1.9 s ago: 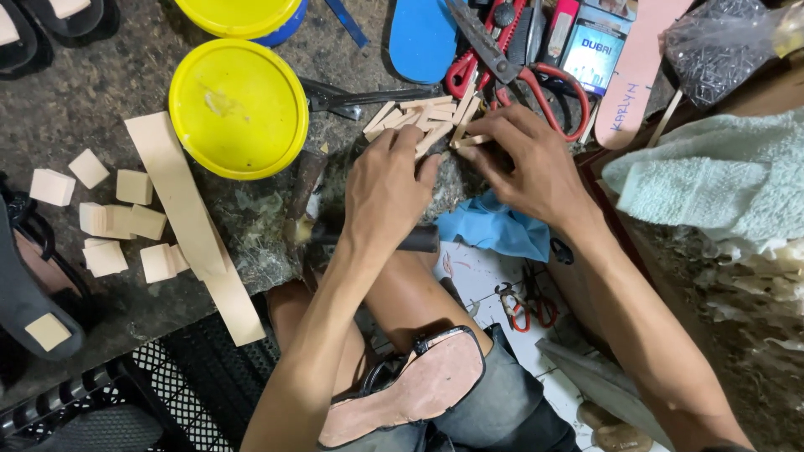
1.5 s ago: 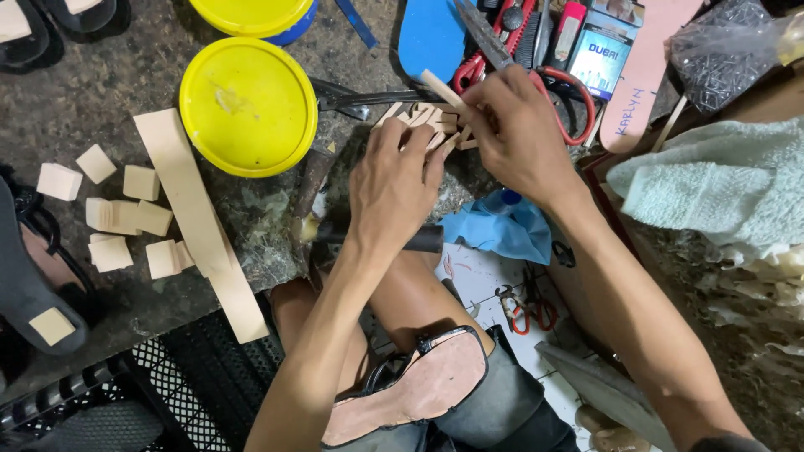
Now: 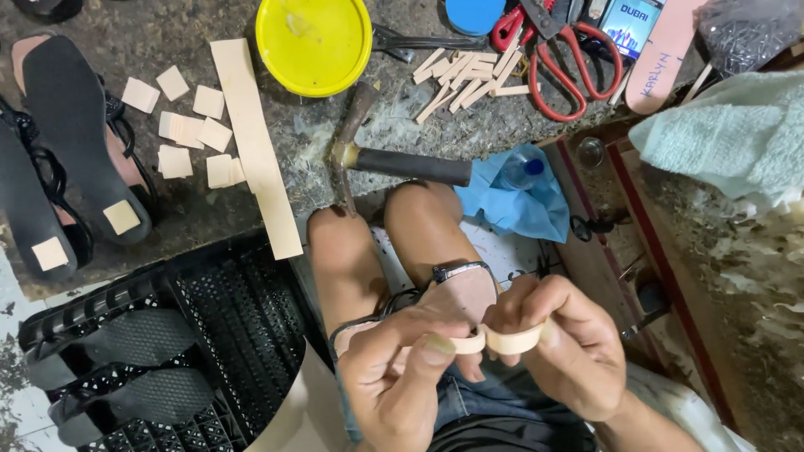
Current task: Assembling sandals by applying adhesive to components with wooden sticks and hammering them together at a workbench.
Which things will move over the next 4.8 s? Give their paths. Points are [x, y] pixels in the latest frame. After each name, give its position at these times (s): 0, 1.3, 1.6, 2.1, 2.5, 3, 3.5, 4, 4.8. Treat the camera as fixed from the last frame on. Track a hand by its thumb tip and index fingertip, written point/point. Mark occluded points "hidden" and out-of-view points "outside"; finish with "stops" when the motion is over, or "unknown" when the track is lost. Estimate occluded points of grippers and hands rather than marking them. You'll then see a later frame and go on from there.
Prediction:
black strappy sandal upper with pink underside: [433, 309] [433, 309] [433, 309] [433, 309] [433, 309] [409, 320] [408, 320] [400, 322] [395, 323]
small beige strip: [514, 340] [459, 408] [451, 451] [424, 346] [368, 348] [375, 342] [375, 341] stops
small beige strip: [460, 344] [388, 410] [391, 447] [338, 401] hidden hidden hidden hidden hidden
left hand: [446, 336]/[465, 329] [355, 424]/[367, 397] [360, 446]/[363, 424] [327, 400]/[328, 385] [365, 394]/[364, 363] [368, 387]/[369, 345] [363, 386]/[367, 347] [361, 386]/[368, 343] [377, 388]/[372, 333]
right hand: [546, 331]/[528, 334] [486, 428]/[493, 412] outside/[487, 439] [449, 349]/[448, 343] [392, 343]/[386, 339] [391, 340]/[385, 334] [393, 337]/[394, 332] [387, 338]/[385, 334] [383, 334]/[392, 333]

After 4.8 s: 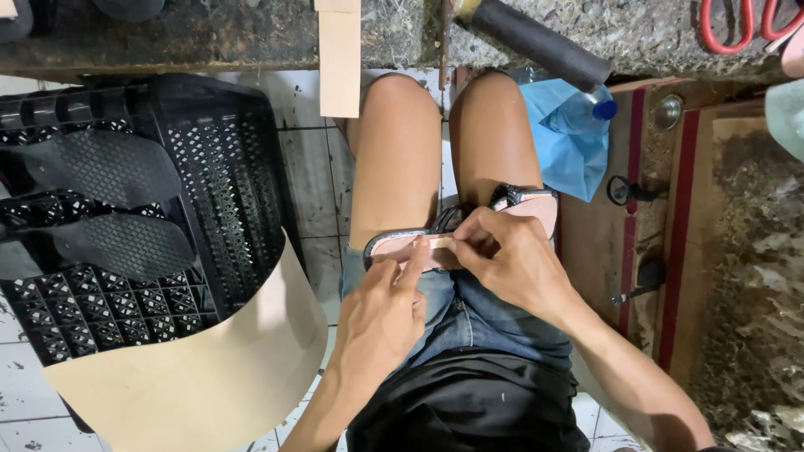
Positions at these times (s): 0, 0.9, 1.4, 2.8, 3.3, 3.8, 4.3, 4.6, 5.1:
black strappy sandal upper with pink underside: [452, 234] [470, 236] [472, 238] [478, 297] [481, 330] [592, 350] outside outside [784, 397]
small beige strip: [438, 242] [440, 243] [440, 245] [478, 291] [484, 313] [573, 331] outside outside [766, 374]
small beige strip: hidden [444, 274] [441, 265] [473, 315] [476, 344] [553, 340] outside outside [753, 367]
left hand: [411, 296]/[422, 238] [418, 279]/[414, 258] [421, 264]/[398, 233] [454, 304]/[422, 253] [486, 311]/[451, 285] [577, 302]/[545, 250] outside outside [803, 344]/[784, 285]
right hand: [451, 240]/[461, 242] [466, 283]/[467, 276] [455, 268]/[455, 261] [497, 317]/[497, 273] [494, 328]/[503, 312] [744, 369]/[733, 351] outside outside outside

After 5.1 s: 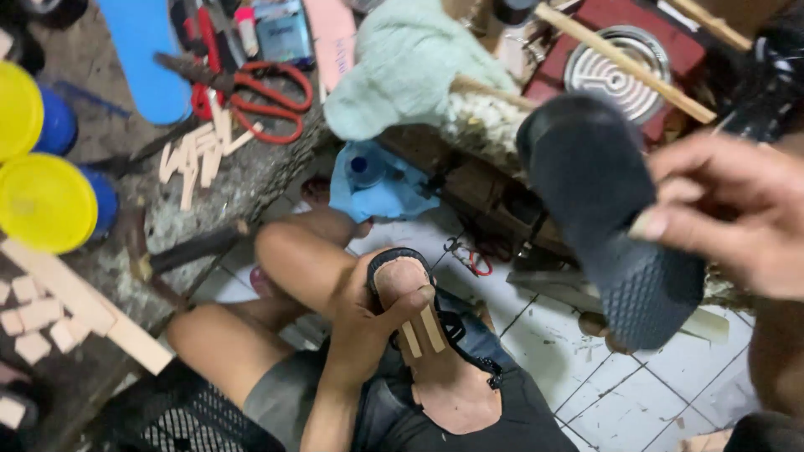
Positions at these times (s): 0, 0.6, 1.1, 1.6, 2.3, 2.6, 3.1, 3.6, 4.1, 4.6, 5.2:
black strappy sandal upper with pink underside: [430, 349] outside outside outside outside outside outside outside [292, 444] [329, 383] [342, 375]
black block-heel sole: [609, 220] outside outside outside outside outside outside outside outside [359, 405] [370, 391]
small beige strip: [432, 330] [322, 450] hidden hidden hidden hidden hidden hidden hidden hidden hidden
small beige strip: [411, 338] outside hidden hidden hidden hidden hidden hidden hidden hidden hidden
left hand: [426, 292]/[403, 253] [253, 429]/[272, 385] outside/[262, 451] outside outside outside outside outside outside outside/[331, 417] [343, 437]/[343, 406]
right hand: [641, 217]/[630, 180] [396, 450]/[381, 367] outside/[341, 421] outside/[341, 429] outside/[336, 428] outside/[343, 427] outside/[328, 443] outside outside/[336, 400] [377, 421]/[373, 408] [370, 400]/[373, 386]

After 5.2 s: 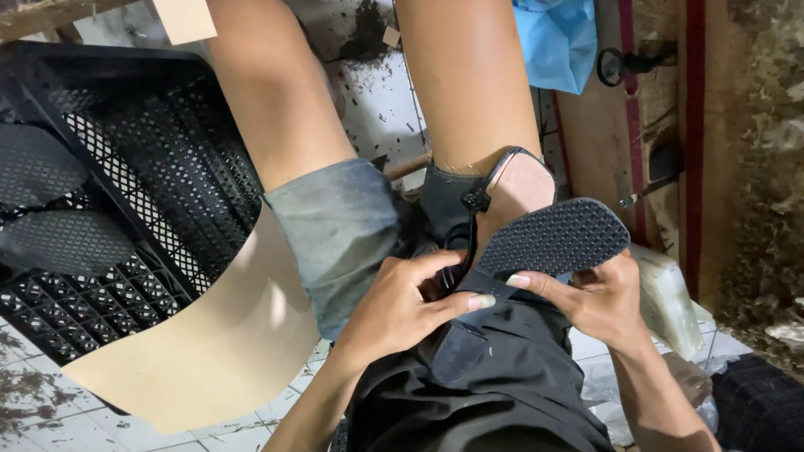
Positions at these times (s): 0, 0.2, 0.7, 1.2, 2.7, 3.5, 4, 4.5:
black strappy sandal upper with pink underside: [492, 226] [492, 222] [492, 216] [492, 213] [479, 251] [415, 311] [425, 320] [426, 318]
black block-heel sole: [518, 264] [516, 260] [513, 253] [512, 251] [497, 286] [422, 371] [428, 372] [430, 374]
left hand: [476, 299]/[466, 260] [479, 303]/[466, 262] [489, 293]/[473, 267] [496, 283]/[474, 273] [478, 299]/[442, 310] [364, 361]/[346, 341] [385, 373]/[365, 366] [397, 357]/[372, 363]
right hand: [513, 273]/[532, 262] [511, 273]/[533, 267] [505, 263]/[527, 248] [513, 265]/[529, 247] [526, 280]/[534, 239] [480, 343]/[495, 315] [473, 352]/[495, 317] [471, 345]/[490, 313]

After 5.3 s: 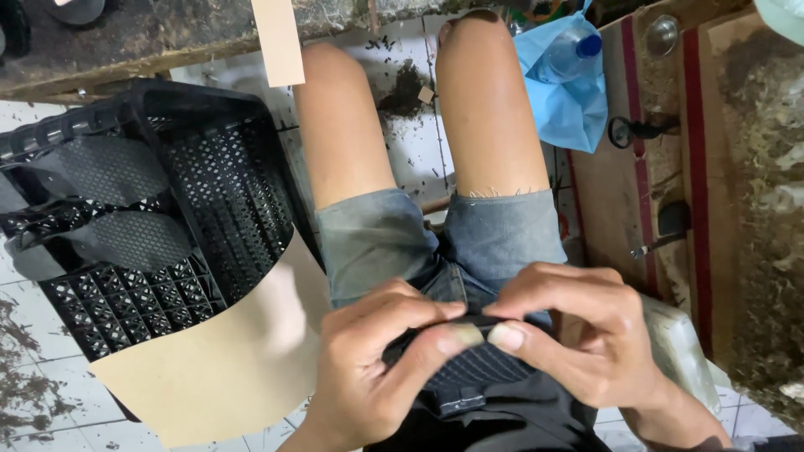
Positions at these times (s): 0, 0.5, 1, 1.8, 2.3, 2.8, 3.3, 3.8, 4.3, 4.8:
black strappy sandal upper with pink underside: [470, 329] [438, 319] [418, 324] [413, 317] [414, 310] [422, 290] [427, 294] [429, 294] [419, 278] [420, 275]
black block-heel sole: [467, 367] [461, 324] [454, 329] [395, 325] [413, 308] [378, 290] [380, 293] [385, 296] [451, 270] [453, 263]
left hand: [468, 336]/[463, 317] [413, 308]/[414, 314] [446, 314]/[444, 297] [354, 311]/[366, 294] [385, 296]/[385, 287] [352, 300]/[344, 267] [357, 308]/[346, 266] [366, 306]/[362, 276] [449, 312]/[415, 275] [456, 287]/[420, 271]
right hand: [493, 333]/[484, 317] [485, 262]/[474, 250] [488, 259]/[476, 247] [422, 332]/[423, 300] [438, 276]/[438, 282] [410, 342]/[436, 277] [411, 314]/[428, 283] [422, 304]/[432, 296] [489, 247]/[503, 268] [489, 243]/[500, 265]

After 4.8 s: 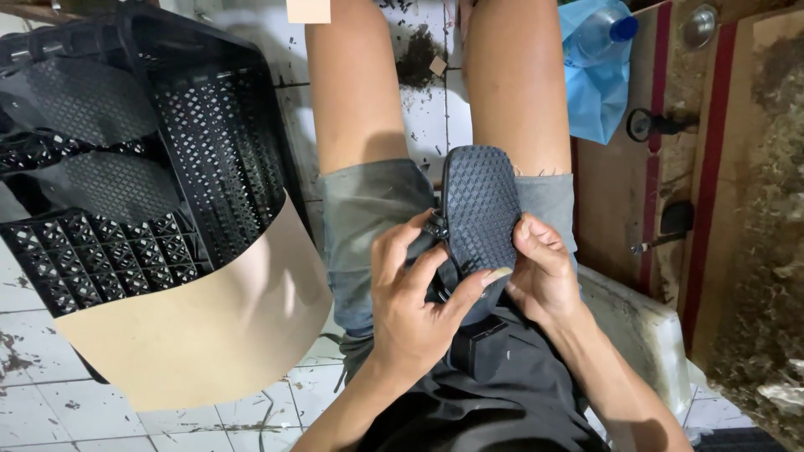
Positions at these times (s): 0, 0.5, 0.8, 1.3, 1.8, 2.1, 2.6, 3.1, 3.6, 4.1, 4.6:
black strappy sandal upper with pink underside: [445, 255] [444, 255] [467, 251] [468, 240] [489, 250] [492, 250] [497, 249] [489, 273] [482, 234] [446, 197] [470, 178]
black block-heel sole: [482, 245] [482, 245] [474, 245] [410, 249] [425, 253] [425, 252] [432, 251] [522, 238] [484, 219] [456, 219] [474, 191]
left hand: [491, 271]/[453, 250] [501, 270]/[450, 259] [477, 258]/[451, 263] [432, 293]/[411, 230] [447, 310]/[423, 249] [445, 308]/[433, 273] [456, 304]/[448, 288] [531, 339]/[493, 267] [496, 283]/[479, 284] [413, 250]/[400, 263] [473, 175]/[518, 154]
right hand: [518, 227]/[525, 251] [516, 230]/[526, 254] [513, 230]/[517, 255] [482, 322]/[511, 263] [500, 315]/[530, 281] [506, 312]/[530, 284] [515, 297]/[528, 291] [574, 245]/[580, 279] [570, 252]/[552, 276] [525, 270]/[536, 193] [533, 230]/[558, 150]

